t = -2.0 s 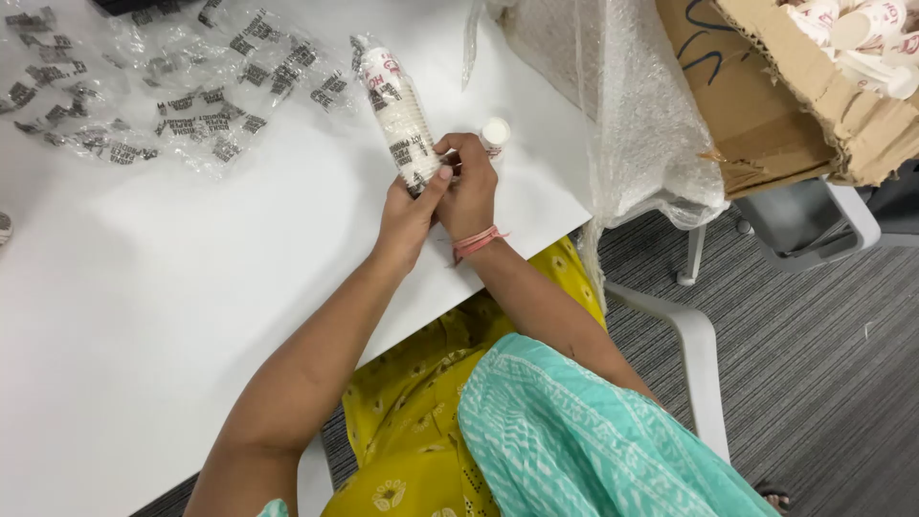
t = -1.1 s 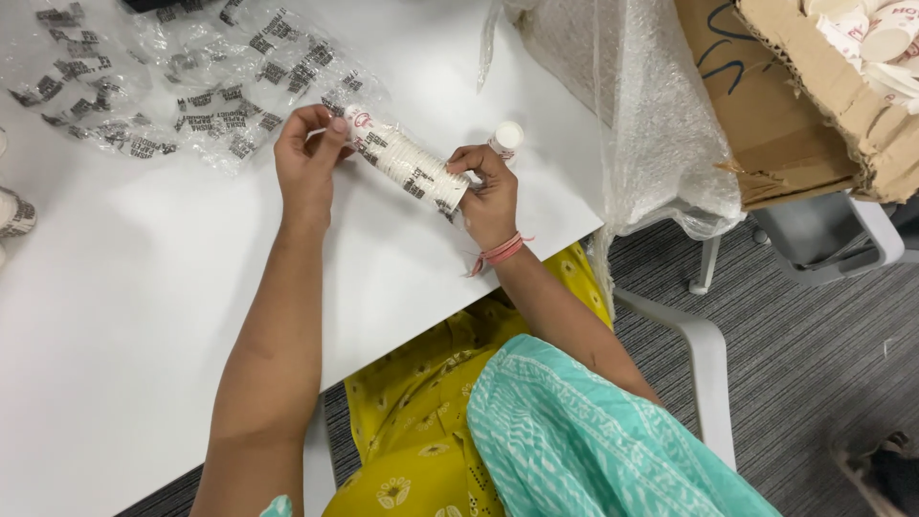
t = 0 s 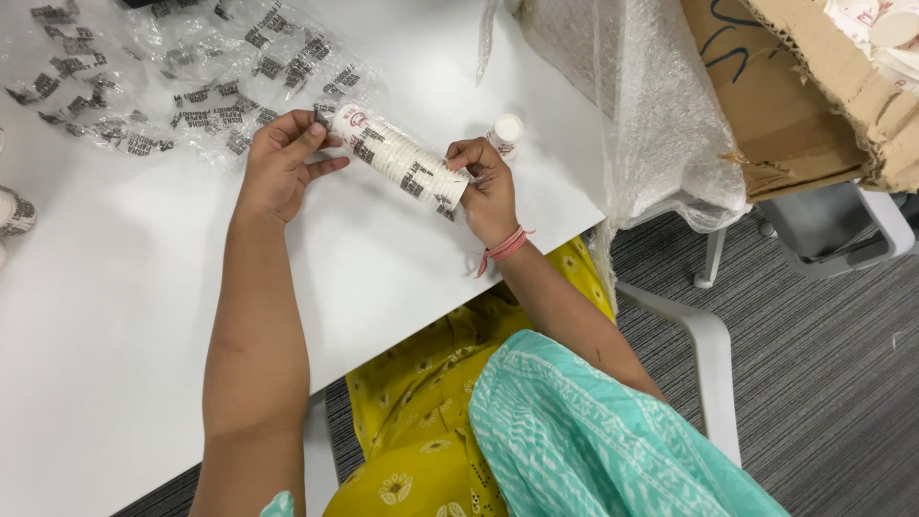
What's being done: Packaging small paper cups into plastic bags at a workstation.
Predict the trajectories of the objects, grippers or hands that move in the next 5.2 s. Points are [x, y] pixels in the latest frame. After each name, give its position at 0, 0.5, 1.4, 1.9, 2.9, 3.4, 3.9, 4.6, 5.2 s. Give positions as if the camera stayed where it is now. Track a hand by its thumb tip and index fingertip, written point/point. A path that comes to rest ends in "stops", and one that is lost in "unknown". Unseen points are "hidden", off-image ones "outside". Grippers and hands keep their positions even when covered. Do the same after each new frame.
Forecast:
stack of paper cups in plastic sleeve: [398, 158] [402, 157] [413, 126] [378, 118] [400, 153] [386, 167] [368, 169] [206, 151] outside
left hand: [322, 124]/[325, 127] [327, 114]/[329, 120] [390, 136]/[391, 125] [396, 147]/[393, 133] [447, 189]/[430, 148] [455, 203]/[446, 153] [453, 205]/[438, 149] [266, 144]/[219, 137] [58, 207]/outside
right hand: [444, 179]/[453, 166] [438, 178]/[453, 164] [410, 177]/[421, 146] [436, 175]/[435, 159] [469, 148]/[460, 132] [432, 176]/[396, 123] [439, 204]/[426, 173] [408, 211]/[417, 163] [407, 231]/[395, 200]

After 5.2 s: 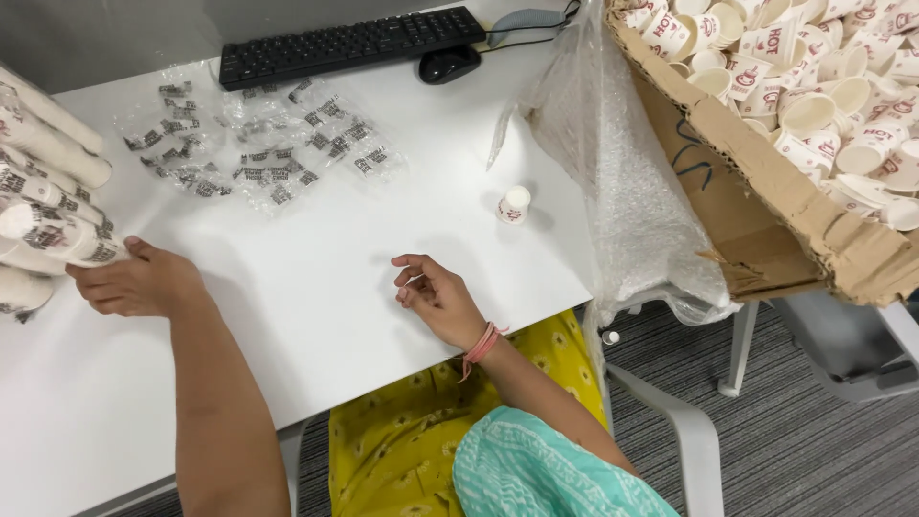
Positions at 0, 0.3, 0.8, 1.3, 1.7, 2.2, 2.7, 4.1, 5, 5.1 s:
stack of paper cups in plastic sleeve: [57, 234] [102, 271] [152, 265] stops
white paper cup with red print: [513, 204] [517, 216] [469, 219] [472, 234] [486, 232] [478, 234] [478, 234] [446, 211] [458, 230] [455, 228]
white paper cup with red print: hidden hidden hidden [455, 232] [456, 231] [457, 252] [439, 249] hidden hidden hidden
left hand: [130, 249]/[63, 272] [155, 271]/[65, 318] [462, 250]/[439, 197] [455, 254]/[460, 241] [447, 251]/[453, 244] [450, 248]/[431, 240] [459, 274]/[434, 195] [461, 239]/[444, 168] [457, 253]/[456, 205] [453, 254]/[454, 204]
right hand: [403, 290]/[396, 263] [491, 245]/[502, 208] [484, 242]/[488, 232] [480, 248]/[493, 236] [489, 244]/[502, 216] [487, 244]/[494, 222] [486, 248]/[497, 224] [446, 86]/[442, 64] outside outside

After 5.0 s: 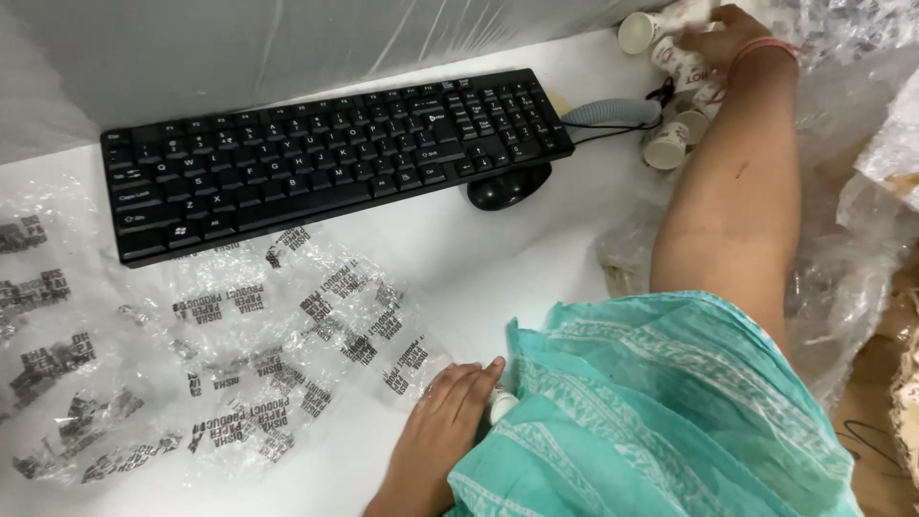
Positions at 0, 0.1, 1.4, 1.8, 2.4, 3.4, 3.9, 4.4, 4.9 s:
white paper cup with red print: [501, 406] [499, 405] [499, 433] [501, 429] [502, 429] [513, 430] [514, 432] [516, 434] [515, 451]
white paper cup with red print: hidden hidden [465, 350] [358, 507] stops
white paper cup with red print: hidden hidden [570, 239] [501, 286] [393, 435] stops
white paper cup with red print: hidden hidden hidden [550, 279] [490, 321] [447, 332] stops
white paper cup with red print: hidden hidden hidden hidden [534, 350] [488, 359] stops
clear printed plastic bag: hidden hidden hidden hidden [464, 310] [435, 316] stops
left hand: [495, 432]/[496, 360] [490, 434]/[494, 361] [503, 458]/[500, 398] [506, 453]/[503, 398] [505, 452]/[504, 398] [507, 452]/[513, 398] [492, 459]/[504, 399] [510, 465]/[516, 404] [513, 471]/[515, 422]
right hand: [683, 37]/[714, 15] [690, 35]/[710, 35] [621, 128]/[642, 108] [548, 231]/[549, 214] [511, 300]/[509, 269] unknown

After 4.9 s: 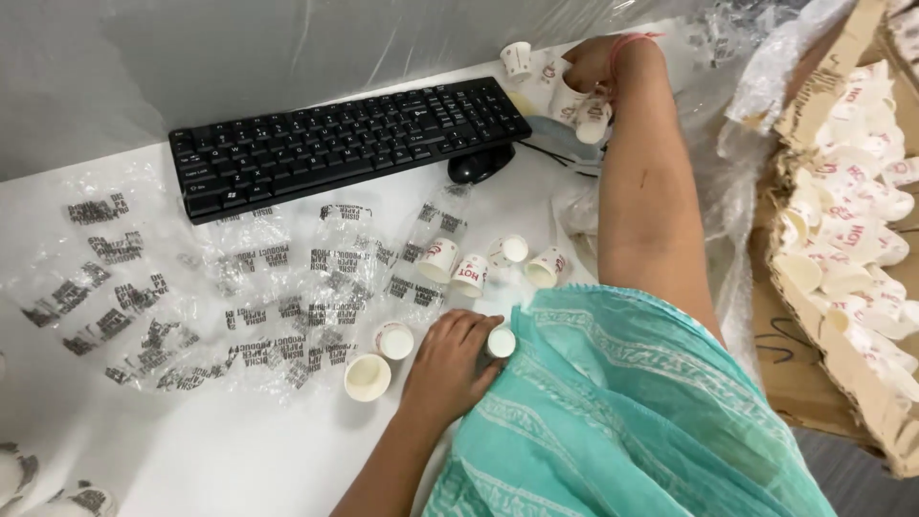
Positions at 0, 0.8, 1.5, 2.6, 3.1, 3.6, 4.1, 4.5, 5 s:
white paper cup with red print: [500, 343] [503, 342] [504, 350] [494, 327] [492, 331] [489, 331] [487, 333] [494, 333] [544, 374]
white paper cup with red print: hidden hidden [504, 212] [539, 273] stops
white paper cup with red print: [515, 59] [515, 59] [515, 59] [515, 59] [515, 59] [515, 59] [482, 75] [560, 227] [539, 355]
black computer mouse: [481, 162] [481, 162] [481, 162] [481, 162] [472, 173] [475, 171] [494, 186] [495, 172] [495, 172]
grey ribbed cable sleeve with blue plug: [563, 141] [563, 141] [563, 141] [559, 108] [538, 92] [523, 110] [550, 107] [550, 107] hidden
left hand: [501, 361]/[498, 318] [504, 359]/[502, 315] [512, 366]/[503, 322] [503, 359]/[496, 315] [503, 362]/[493, 319] [504, 361]/[494, 317] [504, 359]/[494, 316] [499, 355]/[495, 314] [500, 335]/[488, 293]
right hand: [578, 90]/[558, 75] [586, 92]/[611, 103] [504, 223]/[493, 200] [540, 174]/[584, 116] [527, 129]/[519, 82] [542, 95]/[551, 67] [493, 85]/[491, 70] [562, 242]/[577, 215] [503, 377]/[517, 332]

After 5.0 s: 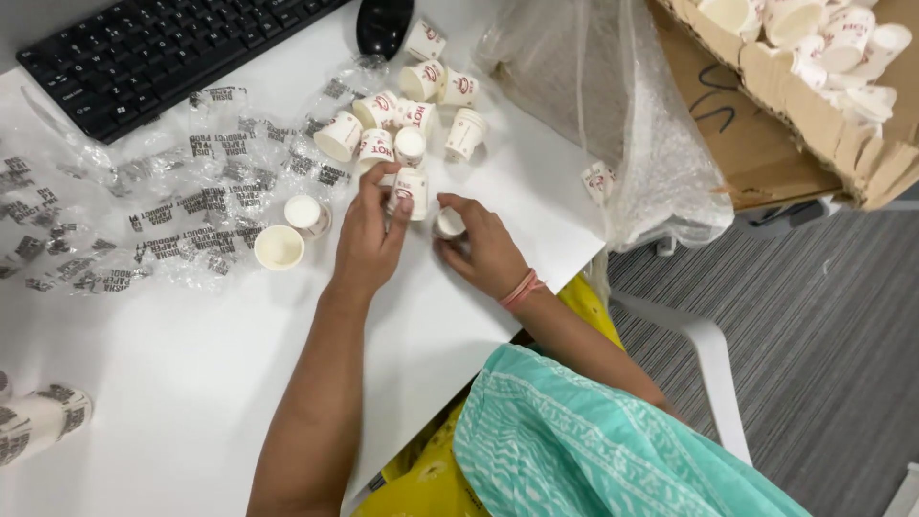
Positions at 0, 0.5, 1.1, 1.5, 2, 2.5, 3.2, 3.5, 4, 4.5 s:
white paper cup with red print: [451, 224] [428, 268] [428, 268] [409, 256] hidden hidden hidden hidden hidden hidden
white paper cup with red print: [465, 132] [465, 132] [465, 132] [465, 132] [465, 132] [457, 129] [470, 158] stops
white paper cup with red print: [408, 192] [426, 253] [403, 256] [358, 252] [401, 284] [404, 266] [404, 265] [414, 271] [410, 344] [410, 344]
white paper cup with red print: [597, 182] [597, 182] [597, 182] [597, 182] [597, 182] [597, 182] [573, 175] [564, 173] [436, 289] [477, 274]
left hand: [415, 203]/[396, 164] [436, 278]/[399, 206] [418, 259]/[367, 198] [382, 250]/[332, 202] [417, 277]/[400, 238] [418, 258]/[390, 224] [422, 254]/[379, 220] [423, 266]/[386, 219] [443, 286]/[421, 236] [408, 261]/[385, 216]
right hand: [442, 250]/[441, 200] [425, 270]/[433, 206] [447, 249]/[461, 204] [399, 277]/[389, 231] [457, 227]/[457, 163] [445, 143]/[447, 110] [531, 135]/[533, 121] [553, 171]/[549, 140] [443, 275]/[472, 261] [473, 248]/[499, 236]

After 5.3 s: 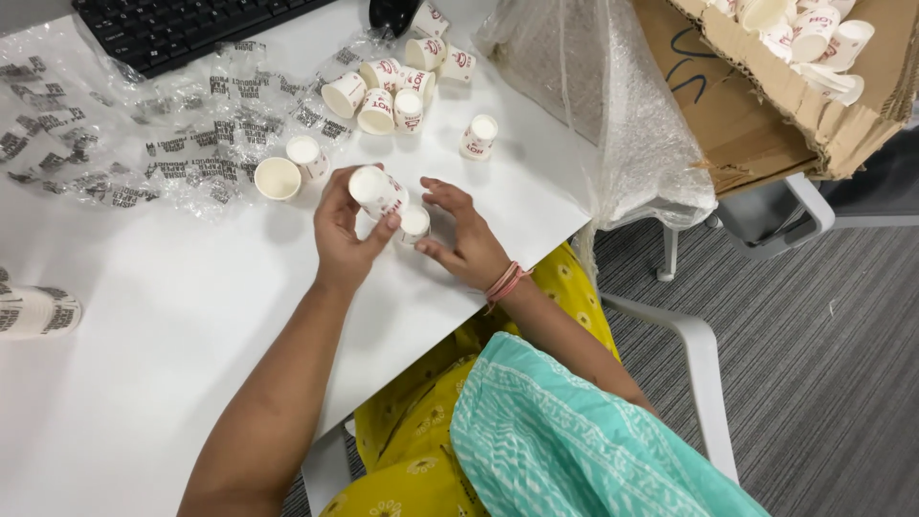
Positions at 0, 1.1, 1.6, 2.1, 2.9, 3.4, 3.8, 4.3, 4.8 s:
white paper cup with red print: [480, 136] [495, 161] [435, 218] [501, 182] [431, 214] [440, 224] [449, 205] [449, 211] [431, 217]
left hand: [397, 212]/[374, 170] [444, 255]/[421, 181] [431, 246]/[413, 198] [388, 208]/[361, 169] [414, 241]/[404, 196] [396, 212]/[363, 180] [405, 218]/[375, 183] [391, 209]/[367, 170] [407, 210]/[380, 179]
right hand: [416, 242]/[430, 187] [513, 155]/[498, 128] [433, 239]/[443, 205] [498, 201]/[508, 168] [436, 237]/[436, 199] [441, 243]/[432, 206] [446, 227]/[447, 178] [442, 233]/[438, 196] [441, 236]/[418, 204]

